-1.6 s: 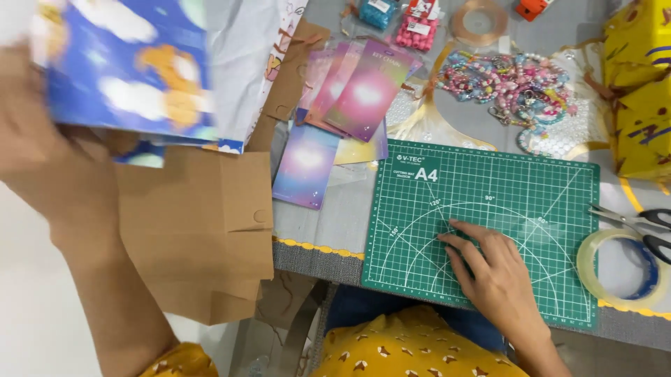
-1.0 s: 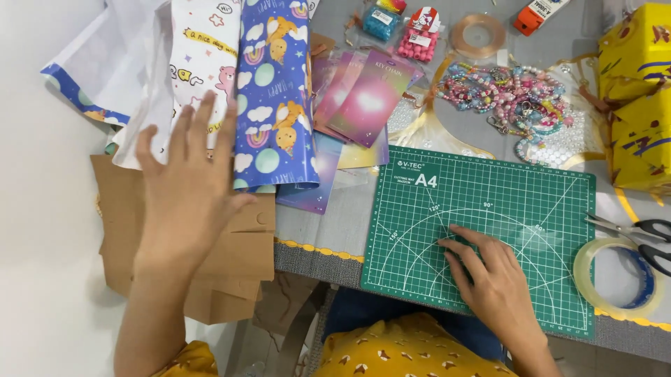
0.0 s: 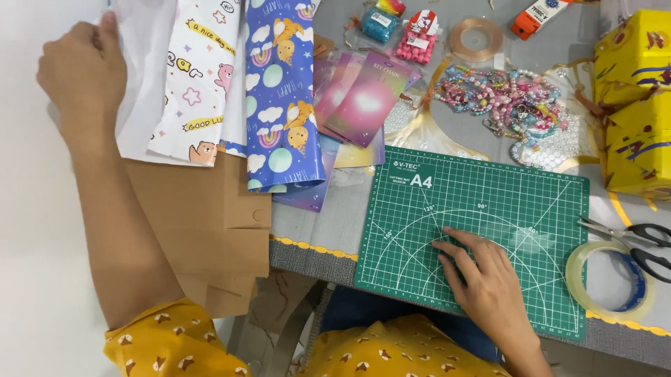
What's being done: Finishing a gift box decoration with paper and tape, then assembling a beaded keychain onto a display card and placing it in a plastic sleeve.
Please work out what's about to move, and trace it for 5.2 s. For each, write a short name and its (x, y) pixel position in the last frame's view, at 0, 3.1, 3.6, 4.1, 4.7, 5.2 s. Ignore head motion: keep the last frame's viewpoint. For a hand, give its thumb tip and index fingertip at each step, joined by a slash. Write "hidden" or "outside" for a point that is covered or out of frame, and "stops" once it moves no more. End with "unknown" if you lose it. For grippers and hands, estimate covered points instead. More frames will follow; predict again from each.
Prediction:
folded blue wrapping paper: (282, 94) (282, 94) (282, 94) (315, 132) (128, 85) (143, 86)
blue wrapping sheet with white back: (136, 68) (413, 225) (460, 237) (535, 258) (450, 214) (471, 197)
right hand: (442, 261)/(439, 242) (524, 236)/(521, 190) unknown

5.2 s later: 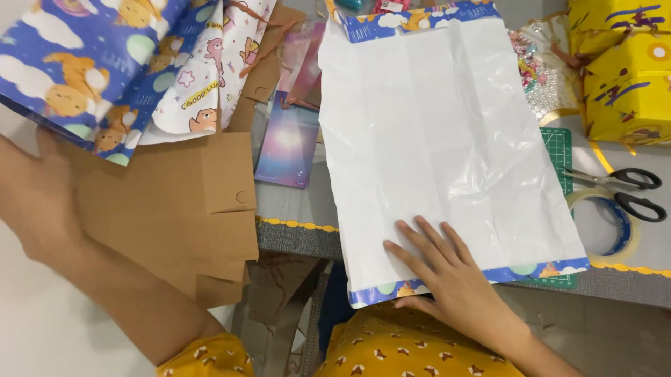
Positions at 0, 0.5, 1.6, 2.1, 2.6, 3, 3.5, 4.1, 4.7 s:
folded blue wrapping paper: (94, 68) (234, 62) hidden hidden (336, 74) (336, 74) (336, 74) hidden hidden
blue wrapping sheet with white back: (440, 152) (455, 171) (234, 125) (274, 92) (223, 67) (229, 65) (253, 60) (300, 65) (300, 65)
pink keychain display card: (307, 68) (307, 68) (307, 68) (307, 68) (307, 68) (370, 68) (452, 114) (447, 190) (476, 186)
clear plastic sleeve: hidden hidden hidden hidden hidden hidden (398, 125) (416, 131) (406, 196)
small clear plastic scrap: hidden hidden (526, 192) (526, 192) (526, 192) (526, 192) (526, 192) (521, 177) (595, 171)
left hand: (37, 126)/(18, 145) (216, 114)/(205, 85) (353, 315)/(359, 308) (381, 264)/(385, 256) (269, 144)/(260, 177) (275, 155)/(263, 168) (303, 189)/(301, 152) (421, 199)/(421, 144) (464, 160)/(461, 151)
right hand: (393, 304)/(386, 241) (406, 294)/(391, 251) (310, 211)/(259, 187) (239, 250)/(219, 191) (443, 86)/(433, 79) (373, 66)/(382, 51) (465, 95)/(479, 71) (505, 204)/(512, 175) (568, 158)/(567, 148)

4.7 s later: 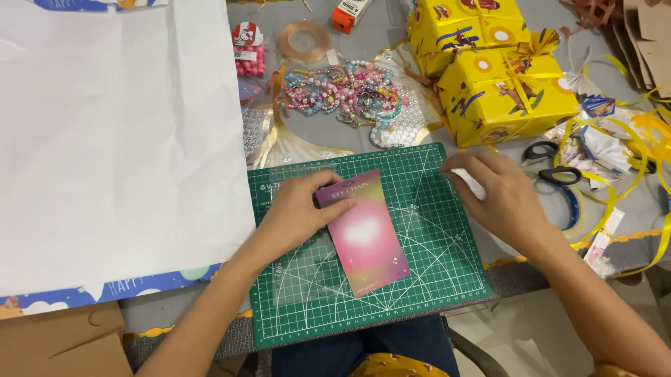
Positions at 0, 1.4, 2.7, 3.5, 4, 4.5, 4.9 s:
beaded keychain with letter beads: hidden (382, 112) (382, 112) (382, 112) (380, 113) (404, 78) (373, 245)
pastel beaded keychain: hidden (356, 115) (367, 228) (365, 85) (329, 131) stops
left hand: (351, 202)/(347, 192) (354, 200)/(351, 189) (343, 190)/(348, 180) (347, 197)/(347, 194) (346, 198)/(347, 195) (345, 196)/(348, 184) (344, 192)/(348, 177)
right hand: (444, 174)/(440, 166) (385, 140)/(362, 132) (358, 206)/(354, 198) (368, 64)/(370, 58) (368, 105)/(383, 97) (424, 50)/(438, 69) (364, 210)/(365, 193)

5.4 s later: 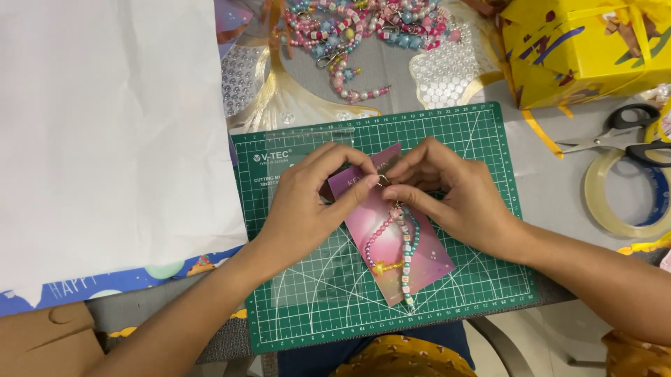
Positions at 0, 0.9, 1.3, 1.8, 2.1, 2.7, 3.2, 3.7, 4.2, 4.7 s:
pink keychain display card: (390, 225) (398, 227) (398, 229) (397, 230) (399, 231) (403, 232) (390, 214) stops
left hand: (373, 177)/(376, 172) (368, 180)/(369, 182) (367, 181)/(370, 184) (369, 183)/(369, 184) (372, 183)/(373, 184) (379, 201)/(372, 168) (371, 186)/(356, 157) (376, 187)/(371, 186) (373, 184)/(367, 185) (365, 182)/(365, 184)
right hand: (385, 192)/(390, 168) (382, 200)/(383, 174) (379, 198)/(391, 183) (380, 197)/(397, 188) (381, 195)/(406, 192) (391, 198)/(413, 193) (394, 198)/(411, 187) (378, 219)/(392, 184) (390, 216)/(397, 172) (391, 220)/(381, 182)

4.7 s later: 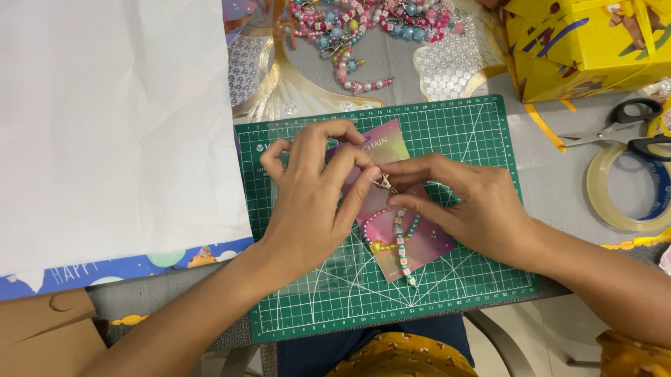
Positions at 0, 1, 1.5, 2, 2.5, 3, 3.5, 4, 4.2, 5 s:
pink keychain display card: (394, 202) (390, 202) (393, 205) (393, 204) (390, 204) (391, 202) (386, 202) (381, 208) (380, 194) (374, 189)
beaded keychain with letter beads: (393, 223) (392, 225) (394, 222) (397, 222) (397, 223) (397, 223) (387, 222) (379, 227) (375, 215) (386, 214)
left hand: (369, 167)/(368, 171) (359, 160)/(360, 151) (366, 172)/(348, 158) (369, 174)/(356, 155) (370, 177)/(363, 173) (368, 170)/(358, 173) (365, 165)/(359, 165) (356, 168)/(352, 147) (354, 165)/(348, 131) (376, 218)/(374, 217)
right hand: (394, 208)/(385, 169) (388, 215)/(407, 193) (393, 197)/(413, 182) (389, 197)/(415, 187) (387, 201)/(413, 189) (389, 206)/(407, 180) (392, 204)/(399, 176) (384, 205)/(390, 151) (389, 197)/(384, 158) (417, 260)/(407, 246)

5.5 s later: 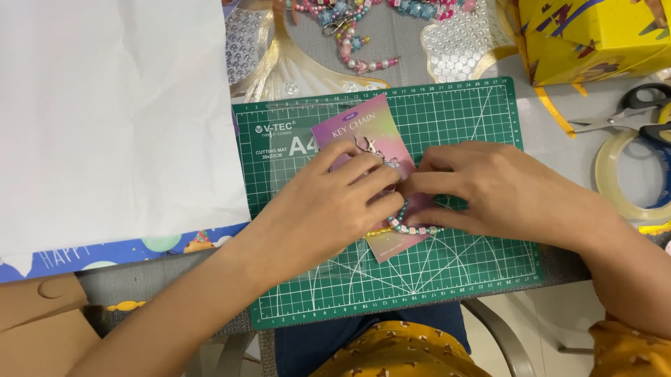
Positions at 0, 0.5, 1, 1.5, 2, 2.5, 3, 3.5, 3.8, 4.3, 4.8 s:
pink keychain display card: (377, 176) (377, 176) (377, 176) (377, 176) (377, 176) (377, 176) (387, 193) (426, 191) (484, 205) (472, 214) (487, 216)
clear plastic sleeve: (315, 199) (315, 199) (315, 199) (315, 199) (315, 199) (302, 215) (296, 214) (318, 185) (315, 195) (333, 215) (337, 192)
beaded keychain with letter beads: (396, 209) (393, 200) (387, 196) (395, 196) (393, 195) (390, 194) (392, 207) (417, 204) (466, 207) (454, 211) (469, 212)
left hand: (365, 200)/(383, 201) (336, 198)/(374, 197) (355, 227)/(356, 208) (366, 233)/(370, 215) (369, 249)/(377, 200) (323, 121)/(331, 104) (330, 314)/(310, 281) (358, 268)/(335, 212) (329, 201)/(279, 156) (336, 196)/(316, 185) (344, 200)/(403, 178)
right hand: (412, 220)/(414, 199) (421, 212)/(413, 197) (414, 218)/(410, 211) (418, 239)/(419, 223) (436, 217)/(423, 194) (429, 148)/(420, 137) (369, 123)/(354, 99) (493, 176)/(492, 164) (549, 218)/(558, 172) (537, 240)/(540, 175) (558, 239)/(558, 192)

